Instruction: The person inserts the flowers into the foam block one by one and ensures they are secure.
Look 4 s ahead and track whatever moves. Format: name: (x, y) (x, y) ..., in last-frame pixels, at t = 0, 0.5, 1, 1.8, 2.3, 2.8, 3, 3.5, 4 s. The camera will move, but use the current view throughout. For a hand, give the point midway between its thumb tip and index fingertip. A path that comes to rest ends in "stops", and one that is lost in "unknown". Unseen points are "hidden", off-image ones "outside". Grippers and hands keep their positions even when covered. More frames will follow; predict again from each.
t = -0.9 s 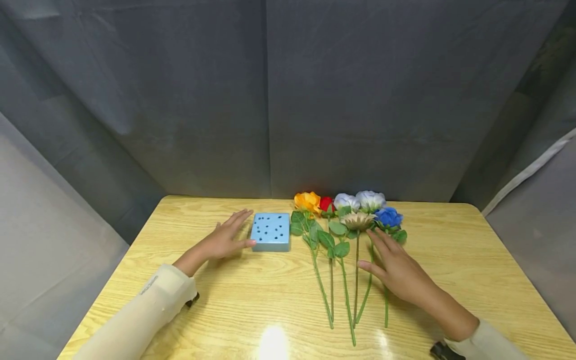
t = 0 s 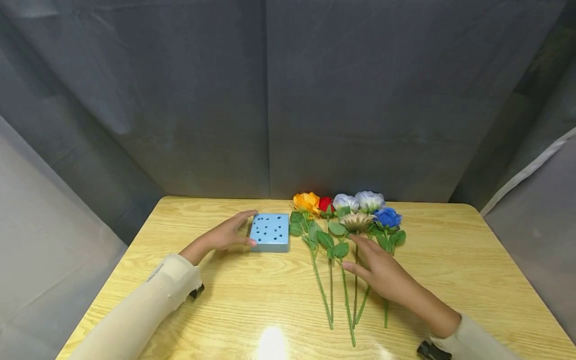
right hand: (352, 246) (342, 248) (332, 251) (323, 257) (319, 261) (321, 259) stops

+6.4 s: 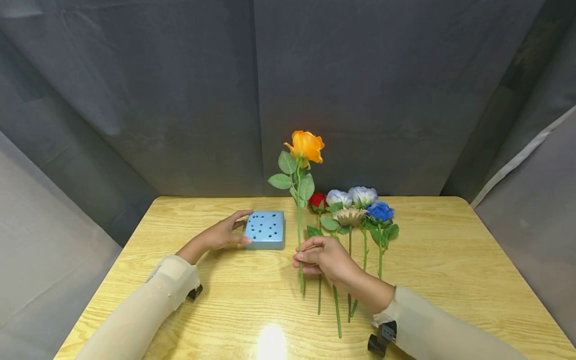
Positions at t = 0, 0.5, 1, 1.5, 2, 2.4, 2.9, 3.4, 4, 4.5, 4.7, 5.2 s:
orange rose with leafy stem: (299, 200) (292, 182) (286, 167) (280, 157) (276, 152) (274, 150) (269, 149) (262, 149) (256, 152) (252, 156) (252, 163) (251, 162)
right hand: (305, 252) (297, 235) (289, 222) (279, 210) (275, 203) (273, 200) (267, 195) (263, 194) (262, 197) (261, 201) stops

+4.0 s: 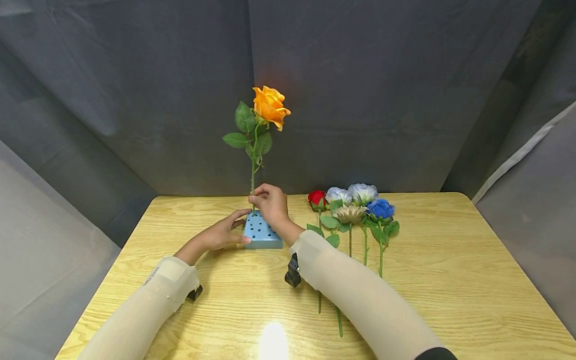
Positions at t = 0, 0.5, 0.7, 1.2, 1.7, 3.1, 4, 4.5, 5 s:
orange rose with leafy stem: (254, 151) (250, 155) (250, 162) stops
right hand: (260, 196) (259, 200) (259, 204) (259, 204) (259, 204) (280, 205) (292, 211) (302, 219) (313, 229)

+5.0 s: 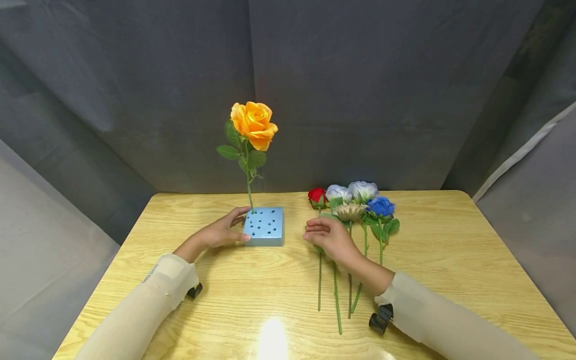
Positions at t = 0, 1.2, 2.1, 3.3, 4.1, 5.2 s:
red rose with thin stem: (320, 247) (320, 247) (319, 246) (318, 238) (309, 236) (306, 204)
right hand: (313, 227) (327, 253) (324, 254) (328, 241) (318, 247) (311, 240)

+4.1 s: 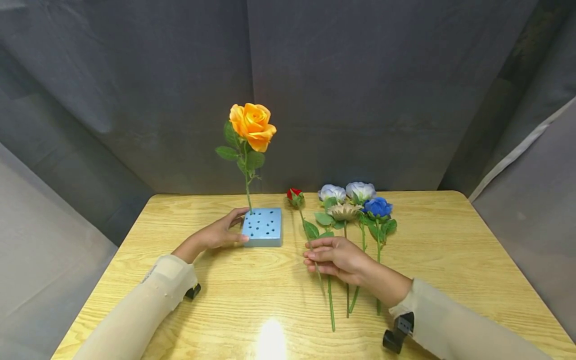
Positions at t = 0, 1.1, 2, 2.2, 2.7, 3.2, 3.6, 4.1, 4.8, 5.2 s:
red rose with thin stem: (307, 236) (304, 205) (294, 177) (291, 169) (282, 158) (275, 153) (273, 153) stops
right hand: (316, 247) (309, 240) (296, 221) (292, 214) (282, 201) (275, 193) stops

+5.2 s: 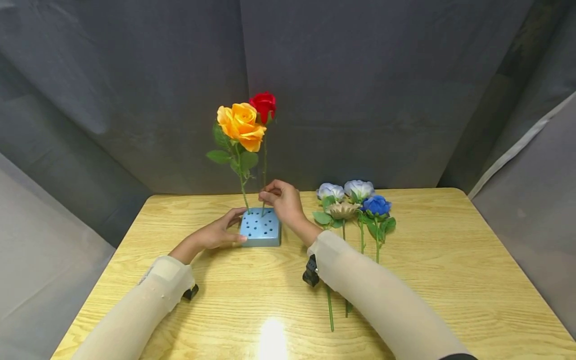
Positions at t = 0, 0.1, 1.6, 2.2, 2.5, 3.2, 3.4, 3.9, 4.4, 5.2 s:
red rose with thin stem: (265, 153) (265, 153) (260, 155) (259, 157) (256, 158) (259, 156) (260, 158) (256, 158) (256, 166) (264, 164)

